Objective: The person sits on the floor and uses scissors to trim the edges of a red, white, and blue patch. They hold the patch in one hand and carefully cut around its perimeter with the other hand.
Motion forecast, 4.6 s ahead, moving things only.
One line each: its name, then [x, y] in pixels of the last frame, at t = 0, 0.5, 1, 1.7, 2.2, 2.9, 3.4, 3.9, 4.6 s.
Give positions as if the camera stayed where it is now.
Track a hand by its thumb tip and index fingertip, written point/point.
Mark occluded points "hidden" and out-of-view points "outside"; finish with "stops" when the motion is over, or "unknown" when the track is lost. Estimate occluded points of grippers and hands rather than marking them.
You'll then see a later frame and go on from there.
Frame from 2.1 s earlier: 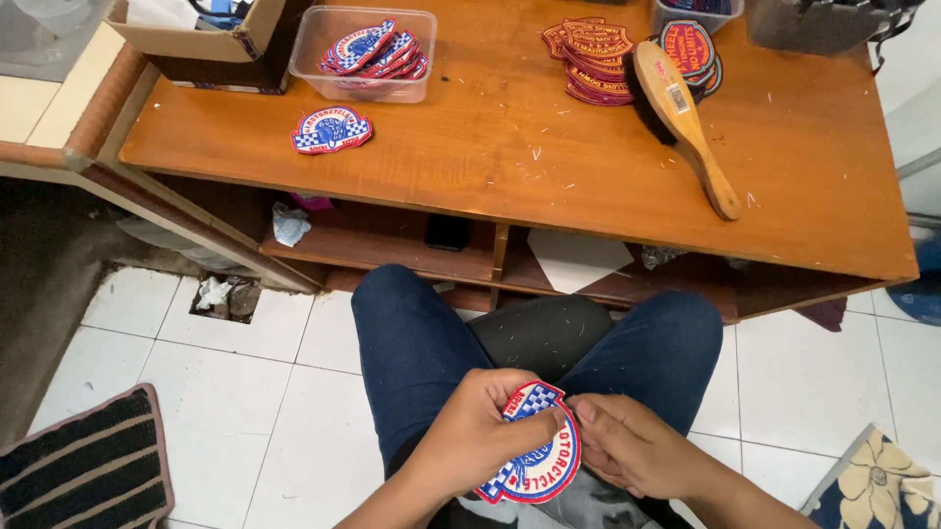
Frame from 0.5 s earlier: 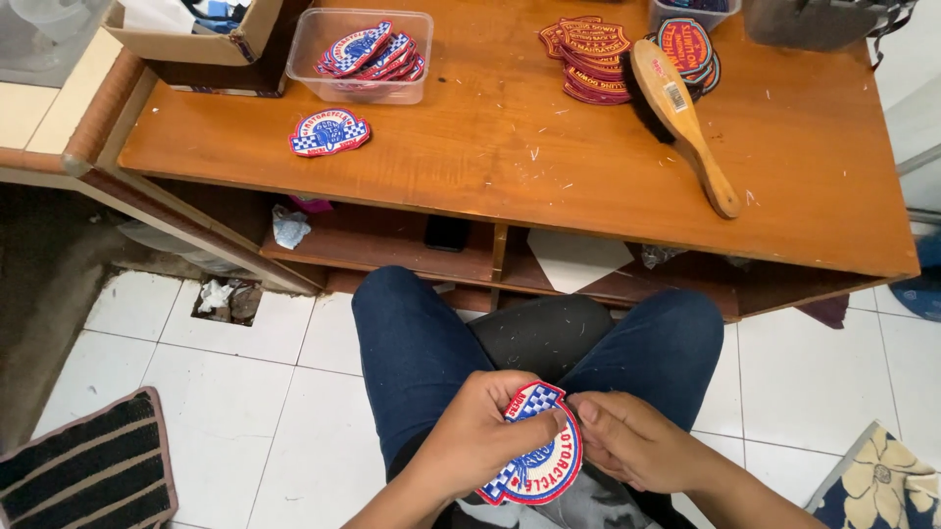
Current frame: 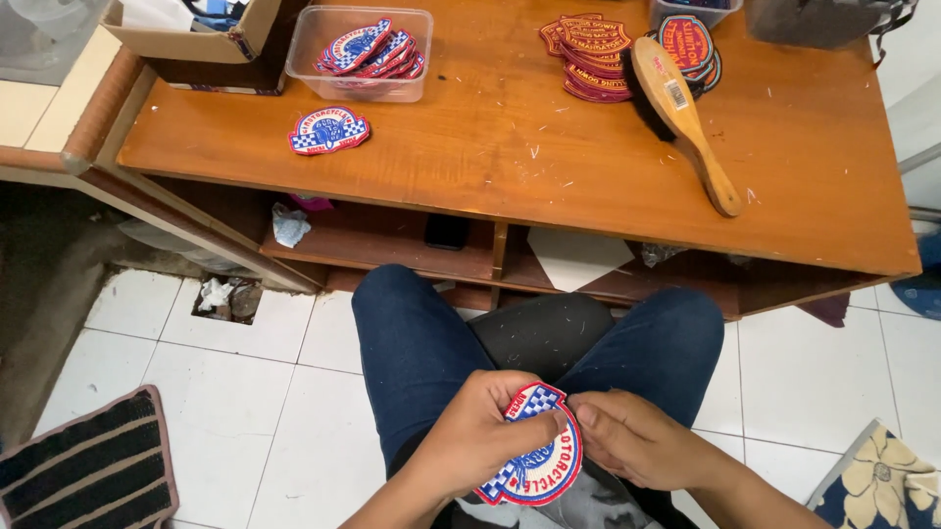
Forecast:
red, white and blue motorcycle patch: [534, 447] [534, 449] [546, 473] [548, 472] [546, 469] [549, 472] [548, 469] [559, 444] [583, 414]
small black thread-snip scissors: hidden [612, 400] [620, 423] [619, 421] [636, 416] [616, 422] [615, 420] [643, 386] [631, 368]
left hand: [565, 418]/[549, 435] [563, 410]/[572, 410] [588, 422]/[606, 437] [587, 422]/[601, 436] [583, 412]/[595, 433] [585, 416]/[593, 437] [585, 415]/[596, 436] [570, 412]/[579, 397] [572, 395]/[567, 337]
right hand: [577, 410]/[595, 446] [627, 421]/[616, 376] [614, 442]/[627, 404] [605, 448]/[626, 409] [647, 441]/[635, 396] [608, 447]/[628, 408] [602, 441]/[627, 407] [654, 418]/[612, 393] [597, 359]/[590, 377]

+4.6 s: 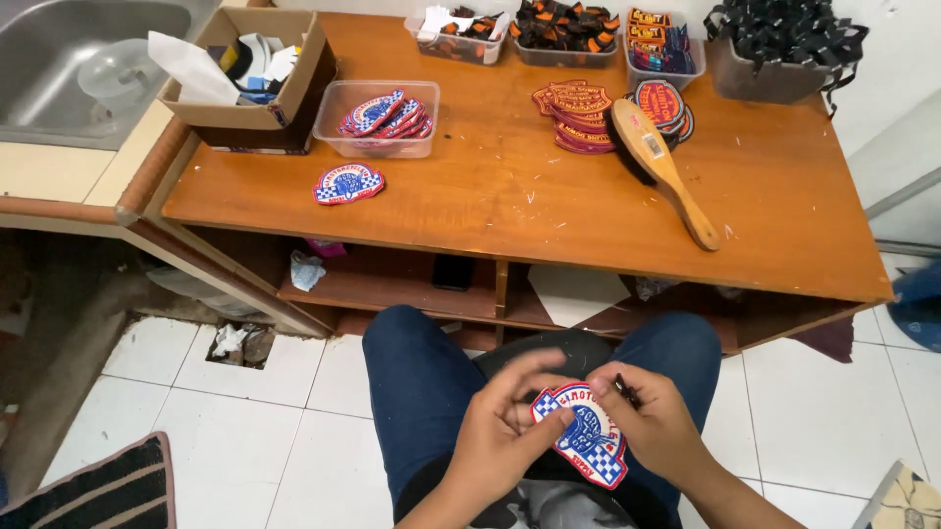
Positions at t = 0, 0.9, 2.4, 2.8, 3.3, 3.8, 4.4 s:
red, white and blue motorcycle patch: [582, 433] [566, 414] [550, 432] [547, 434] [548, 432] [551, 431] [555, 414]
small black thread-snip scissors: [626, 391] [629, 397] hidden hidden [615, 457] hidden hidden
left hand: [570, 412]/[564, 359] [568, 399]/[581, 383] [575, 422]/[571, 411] [572, 421]/[567, 410] [571, 417]/[567, 409] [572, 416]/[568, 408] [578, 400]/[572, 389]
right hand: [594, 382]/[589, 401] [594, 393]/[578, 396] [593, 409]/[591, 449] [593, 413]/[592, 457] [595, 406]/[574, 449] [594, 401]/[565, 439] [596, 390]/[573, 431]

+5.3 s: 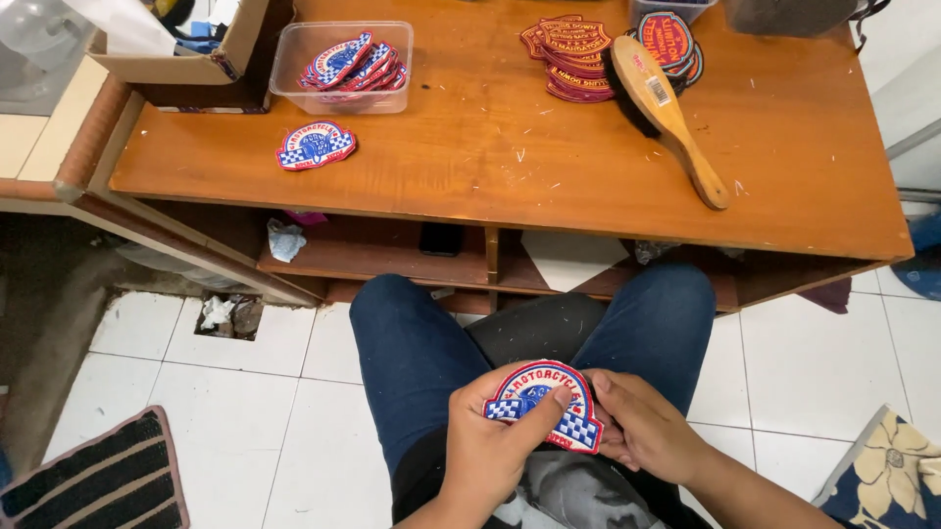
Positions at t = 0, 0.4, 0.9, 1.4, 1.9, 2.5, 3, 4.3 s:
red, white and blue motorcycle patch: [544, 406] [543, 407] [542, 404] [541, 404] [542, 409] [539, 424] [539, 432] [539, 440]
left hand: [568, 391]/[567, 382] [569, 393]/[569, 386] [568, 390]/[566, 381] [568, 390]/[566, 383] [572, 397]/[572, 392] [570, 413]/[574, 393] [571, 407]/[577, 401] [567, 411]/[573, 394]
right hand: [590, 373]/[581, 422] [590, 375]/[569, 419] [587, 374]/[567, 417] [589, 371]/[577, 420] [588, 377]/[566, 420] [588, 382]/[607, 425] [584, 389]/[609, 433] [584, 394]/[592, 434]

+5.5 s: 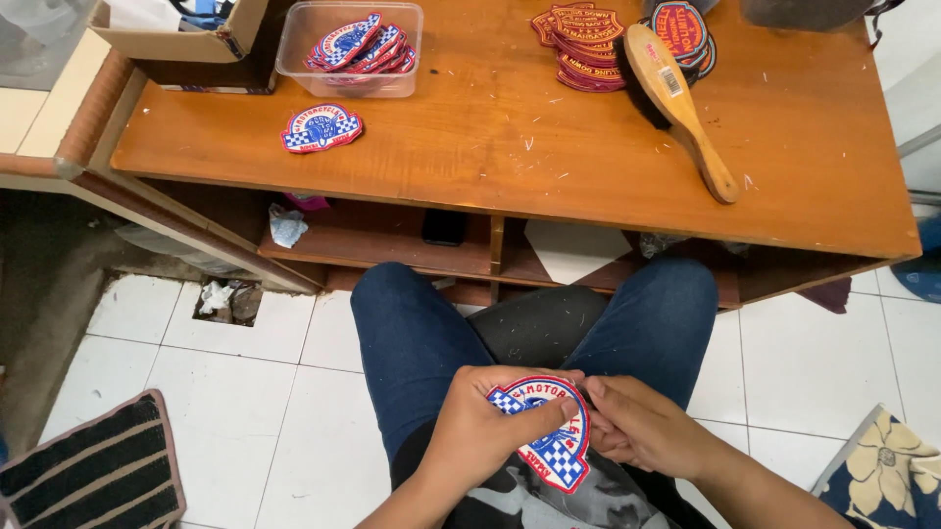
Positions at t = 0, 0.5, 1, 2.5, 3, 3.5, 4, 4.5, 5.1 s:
red, white and blue motorcycle patch: [544, 429] [546, 430] [544, 430] [544, 437] [543, 439] [542, 439] [540, 439] [541, 433] [549, 387]
small black thread-snip scissors: hidden hidden hidden hidden hidden hidden hidden [590, 395] [618, 351]
left hand: [576, 406]/[582, 382] [578, 411]/[582, 384] [577, 411]/[582, 384] [574, 417]/[582, 391] [573, 420]/[582, 396] [575, 420]/[581, 398] [571, 421]/[577, 391] [567, 407]/[579, 396] [533, 359]/[552, 374]
right hand: [589, 379]/[610, 423] [586, 379]/[600, 428] [584, 383]/[605, 425] [586, 384]/[612, 428] [580, 387]/[602, 432] [578, 386]/[594, 429] [580, 383]/[608, 427] [587, 368]/[607, 426] [584, 362]/[574, 359]

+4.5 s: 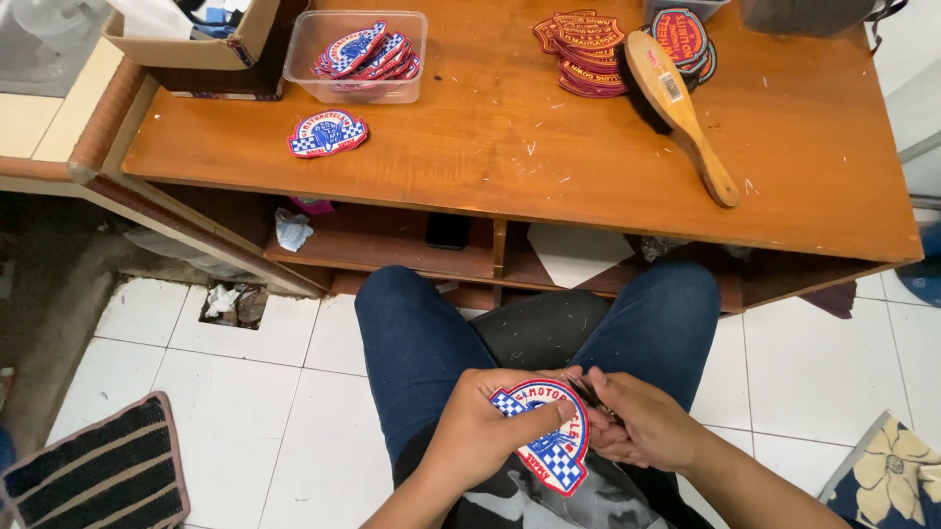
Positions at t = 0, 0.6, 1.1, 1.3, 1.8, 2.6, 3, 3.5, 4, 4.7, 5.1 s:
red, white and blue motorcycle patch: [544, 432] [552, 387] [560, 381] [537, 367] [547, 386] [536, 410] [539, 419] [543, 428] stops
small black thread-snip scissors: [593, 397] [620, 352] [616, 358] [624, 363] [631, 364] [592, 398] [585, 405] stops
left hand: [570, 406]/[581, 396] [536, 359]/[555, 374] [538, 469]/[572, 352] [535, 355]/[551, 356] [491, 345]/[574, 360] [557, 395]/[563, 399] [557, 404]/[557, 433] [564, 410]/[565, 420] [564, 410]/[565, 419] [563, 409]/[549, 437] [565, 412]/[551, 439]
right hand: [590, 369]/[609, 427] [587, 363]/[577, 360] [584, 359]/[586, 378] [579, 367]/[587, 380] [579, 367]/[575, 356] [606, 379]/[598, 428] [593, 395]/[607, 438] [588, 391]/[545, 426] [586, 393]/[584, 446] [586, 392]/[587, 441] [587, 393]/[598, 442]

